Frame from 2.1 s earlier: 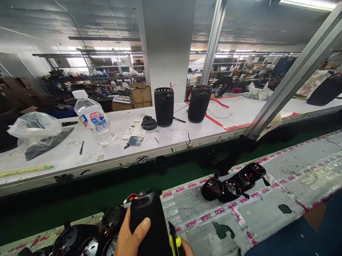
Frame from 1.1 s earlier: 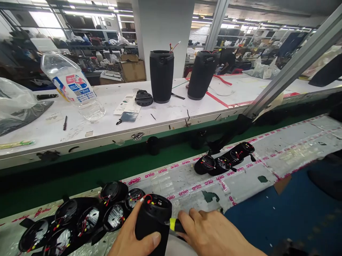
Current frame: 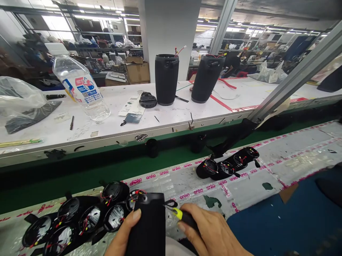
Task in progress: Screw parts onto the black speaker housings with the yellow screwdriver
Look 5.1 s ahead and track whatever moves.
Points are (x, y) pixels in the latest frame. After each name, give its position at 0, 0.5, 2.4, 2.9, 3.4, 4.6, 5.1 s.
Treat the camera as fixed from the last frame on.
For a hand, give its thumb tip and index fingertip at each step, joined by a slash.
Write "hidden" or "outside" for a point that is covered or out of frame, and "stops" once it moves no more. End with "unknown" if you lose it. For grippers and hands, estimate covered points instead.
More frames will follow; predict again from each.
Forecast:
black speaker housing with wires: (148, 226) (147, 221) (167, 170) (163, 189) (157, 216) hidden hidden
yellow and black screwdriver-like tool: (182, 216) (183, 217) (192, 162) (188, 183) (181, 213) (181, 229) (190, 210)
left hand: (141, 205)/(156, 208) (136, 197)/(146, 192) (154, 174)/(155, 162) unknown
right hand: (183, 223)/(179, 213) (176, 222)/(178, 212) (183, 169)/(184, 166) unknown

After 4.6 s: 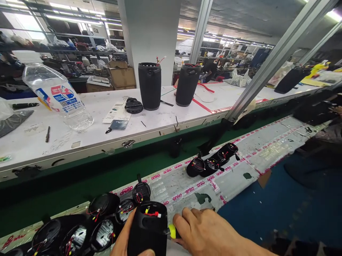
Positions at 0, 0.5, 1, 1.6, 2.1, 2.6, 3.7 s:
black speaker housing with wires: hidden hidden hidden (147, 238) (145, 237) (148, 231) (146, 238)
yellow and black screwdriver-like tool: (174, 231) (180, 210) (173, 232) (171, 234) (168, 232) (177, 216) (172, 229)
right hand: (177, 234)/(180, 228) (177, 214)/(174, 213) (165, 234)/(170, 228) (165, 237)/(173, 230) (165, 234)/(172, 229) (174, 220)/(171, 219) (174, 231)/(174, 229)

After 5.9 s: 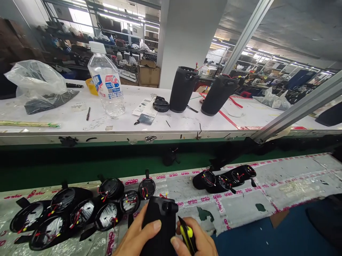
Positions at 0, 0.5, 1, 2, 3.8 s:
black speaker housing with wires: (160, 228) (155, 229) (153, 225) (153, 226) (157, 226)
left hand: (157, 218)/(160, 201) (151, 217)/(155, 201) (155, 221)/(150, 199) (161, 221)/(149, 198) (159, 222)/(162, 202)

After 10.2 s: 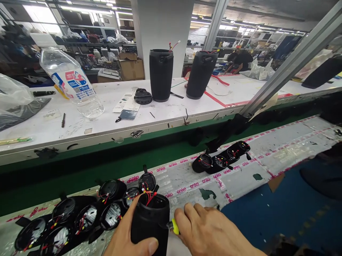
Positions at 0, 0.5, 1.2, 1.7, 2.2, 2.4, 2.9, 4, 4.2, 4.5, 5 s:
yellow and black screwdriver-like tool: (175, 227) (174, 222) (172, 219) (175, 222) (176, 222) (177, 222) (177, 220) (173, 219) (174, 215) (170, 219) (171, 222)
left hand: (155, 234)/(145, 194) (159, 229)/(151, 193) (154, 221)/(154, 189) (156, 223)/(156, 191) (157, 223)/(156, 192) (158, 223)/(158, 192) (159, 225)/(161, 196) (156, 217)/(154, 191) (154, 216)/(154, 193) (157, 219)/(152, 191) (159, 222)/(152, 191)
right hand: (187, 224)/(182, 224) (184, 221)/(181, 222) (176, 221)/(176, 218) (184, 220)/(179, 218) (186, 220)/(180, 219) (189, 219)/(182, 220) (195, 217)/(181, 212) (178, 218)/(177, 219) (174, 217)/(175, 217) (174, 219)/(173, 221) (178, 220)/(176, 221)

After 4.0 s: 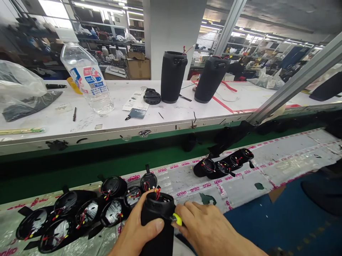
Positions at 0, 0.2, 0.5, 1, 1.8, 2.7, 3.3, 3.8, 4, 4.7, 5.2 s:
black speaker housing with wires: (158, 225) (156, 225) (156, 226) (157, 227) (156, 226) (155, 228) (155, 230) (153, 227) (155, 225) (156, 227) (154, 231)
yellow and black screwdriver-like tool: (178, 220) (179, 216) (175, 220) (176, 223) (185, 208) (175, 219) (173, 221) (175, 220) (186, 202) (177, 217) (176, 220)
left hand: (163, 217)/(159, 190) (161, 215)/(160, 192) (163, 218)/(157, 190) (165, 222)/(157, 190) (159, 217)/(162, 197) (163, 222)/(155, 192) (164, 222)/(153, 194) (160, 214)/(156, 193) (157, 212)/(157, 192) (156, 219)/(160, 194) (162, 224)/(155, 193)
right hand: (182, 219)/(181, 220) (178, 218)/(180, 218) (178, 220)/(178, 221) (182, 221)/(181, 222) (180, 212)/(179, 212) (175, 224)/(177, 224) (179, 225)/(177, 224) (173, 219)/(174, 219) (182, 208)/(181, 211) (176, 222)/(178, 221) (177, 222)/(179, 224)

